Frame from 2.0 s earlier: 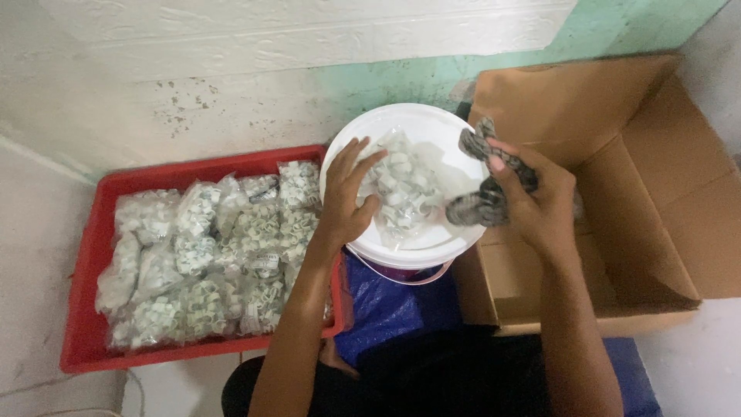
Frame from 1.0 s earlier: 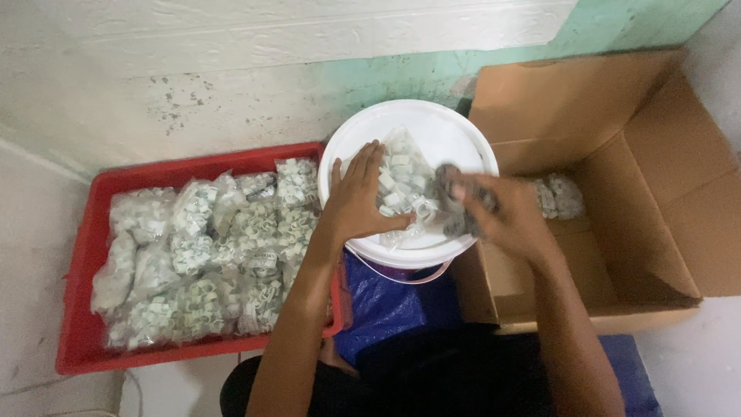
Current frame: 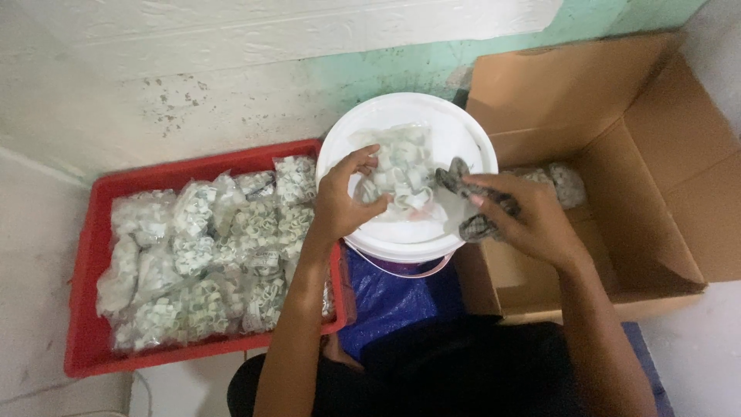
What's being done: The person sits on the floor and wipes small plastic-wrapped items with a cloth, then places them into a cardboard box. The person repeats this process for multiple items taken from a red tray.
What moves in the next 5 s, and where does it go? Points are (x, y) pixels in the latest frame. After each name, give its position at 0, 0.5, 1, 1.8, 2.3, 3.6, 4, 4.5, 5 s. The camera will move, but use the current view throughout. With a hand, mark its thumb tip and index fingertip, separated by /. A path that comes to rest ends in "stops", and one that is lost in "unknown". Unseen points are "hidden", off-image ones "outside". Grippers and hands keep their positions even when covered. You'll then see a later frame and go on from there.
gray striped cloth: (477, 204) (433, 132) (429, 152) (412, 175) (393, 183) (423, 175) (440, 156) (413, 168) (450, 157)
left hand: (388, 203)/(377, 147) (415, 214)/(389, 144) (416, 206)/(388, 147) (391, 214)/(379, 134) (398, 215)/(372, 131) (405, 219)/(376, 139) (407, 217)/(378, 140) (409, 215)/(381, 146) (380, 164)/(372, 140)
right hand: (481, 201)/(469, 181) (433, 111)/(425, 92) (426, 187)/(421, 166) (394, 178)/(391, 149) (399, 166)/(399, 137) (420, 158)/(426, 143) (445, 127)/(455, 111) (407, 157)/(412, 146) (470, 129)/(471, 127)

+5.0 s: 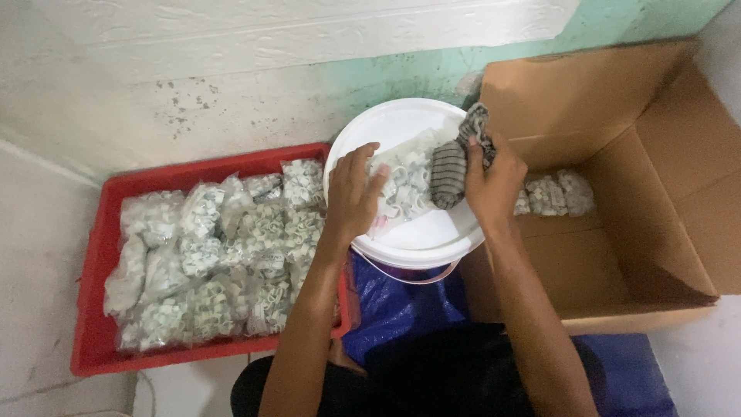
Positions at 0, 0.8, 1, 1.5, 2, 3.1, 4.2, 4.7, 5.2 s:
gray striped cloth: (456, 162) (442, 161) (462, 146) (419, 178) (414, 135) (411, 135) (407, 187) (433, 188) (408, 150)
clear bag of white clips: (405, 183) (409, 179) (418, 179) (402, 184) (414, 196) (417, 196) (419, 178) (414, 193) (417, 196)
left hand: (385, 168)/(377, 144) (394, 179)/(391, 167) (402, 200)/(390, 177) (417, 225)/(394, 178) (425, 233)/(404, 155) (426, 234)/(396, 156) (406, 224)/(389, 134) (415, 213)/(400, 143) (408, 209)/(382, 145)
right hand: (477, 135)/(477, 133) (458, 142)/(460, 133) (474, 118)/(492, 106) (410, 206)/(416, 178) (418, 131)/(429, 113) (400, 133)/(418, 114) (390, 215)/(392, 199) (447, 204)/(445, 180) (394, 148)/(397, 137)

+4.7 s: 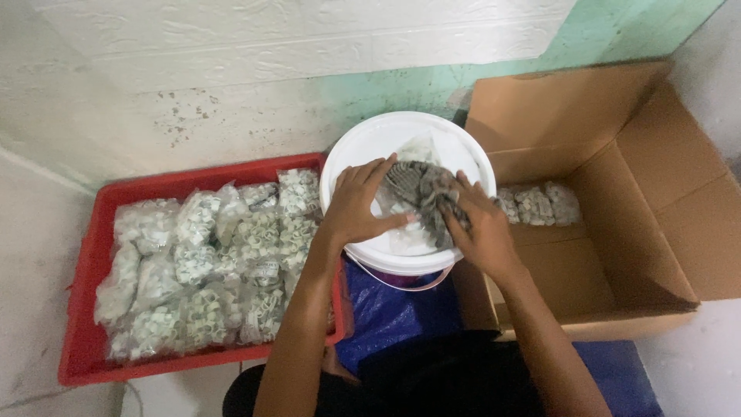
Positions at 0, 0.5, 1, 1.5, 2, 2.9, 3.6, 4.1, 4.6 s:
gray striped cloth: (428, 195) (404, 159) (443, 188) (433, 202) (413, 143) (440, 157) (437, 202) (439, 163) (426, 215)
clear bag of white clips: (410, 199) (413, 203) (413, 190) (417, 185) (413, 197) (413, 195) (409, 186) (414, 195) (408, 185)
left hand: (411, 219)/(396, 152) (404, 216)/(379, 154) (411, 213)/(405, 158) (406, 215)/(401, 160) (421, 220)/(397, 166) (417, 218)/(400, 165) (407, 212)/(399, 163) stops
right hand: (442, 210)/(440, 187) (391, 156)/(393, 146) (460, 211)/(453, 180) (454, 221)/(448, 202) (422, 158)/(423, 143) (446, 155)/(449, 133) (430, 252)/(424, 225) (451, 160)/(449, 134) (435, 247)/(418, 217)

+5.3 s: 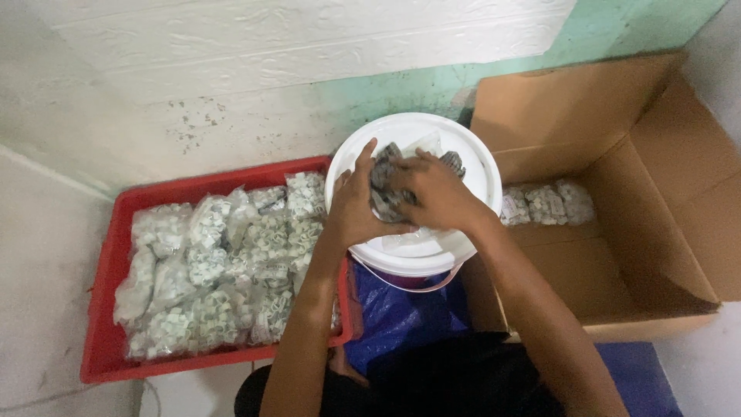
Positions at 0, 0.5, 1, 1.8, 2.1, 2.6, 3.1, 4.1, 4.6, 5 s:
gray striped cloth: (396, 182) (397, 181) (440, 156) (447, 216) (459, 170) (486, 169) (472, 147) (418, 178) (412, 163) (433, 219)
clear bag of white clips: (415, 203) (416, 210) (421, 202) (419, 186) (415, 192) (414, 184) (413, 203) (405, 211) (405, 212) (401, 194)
left hand: (414, 228)/(372, 139) (417, 237)/(382, 138) (416, 223)/(414, 173) (408, 195)/(407, 171) (416, 192)/(389, 142) (423, 204)/(439, 208) (424, 237)/(405, 180) (407, 237)/(390, 168) (411, 238)/(386, 169) (396, 238)/(390, 161)
right hand: (396, 202)/(386, 191) (406, 193)/(384, 176) (457, 152)/(453, 141) (461, 241)/(461, 214) (462, 156)/(491, 147) (475, 171)/(520, 159) (480, 127)/(507, 142) (433, 199)/(422, 173) (401, 182)/(413, 157) (444, 259)/(428, 232)

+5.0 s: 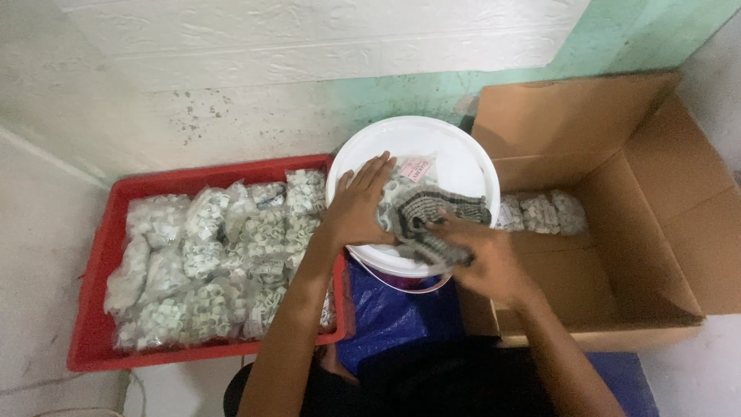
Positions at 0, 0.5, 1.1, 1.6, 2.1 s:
gray striped cloth: (434, 220) (389, 173) (405, 237) (393, 233) (480, 175)
clear bag of white clips: (403, 195) (400, 212) (405, 197) (406, 189) (408, 201)
left hand: (395, 238)/(394, 161) (410, 229)/(365, 159) (378, 198)/(399, 174) (393, 198)/(399, 166) (395, 200)/(378, 152)
right hand: (442, 260)/(429, 232) (380, 183)/(382, 166) (401, 272)/(393, 247) (396, 262)/(375, 238) (492, 178)/(484, 165)

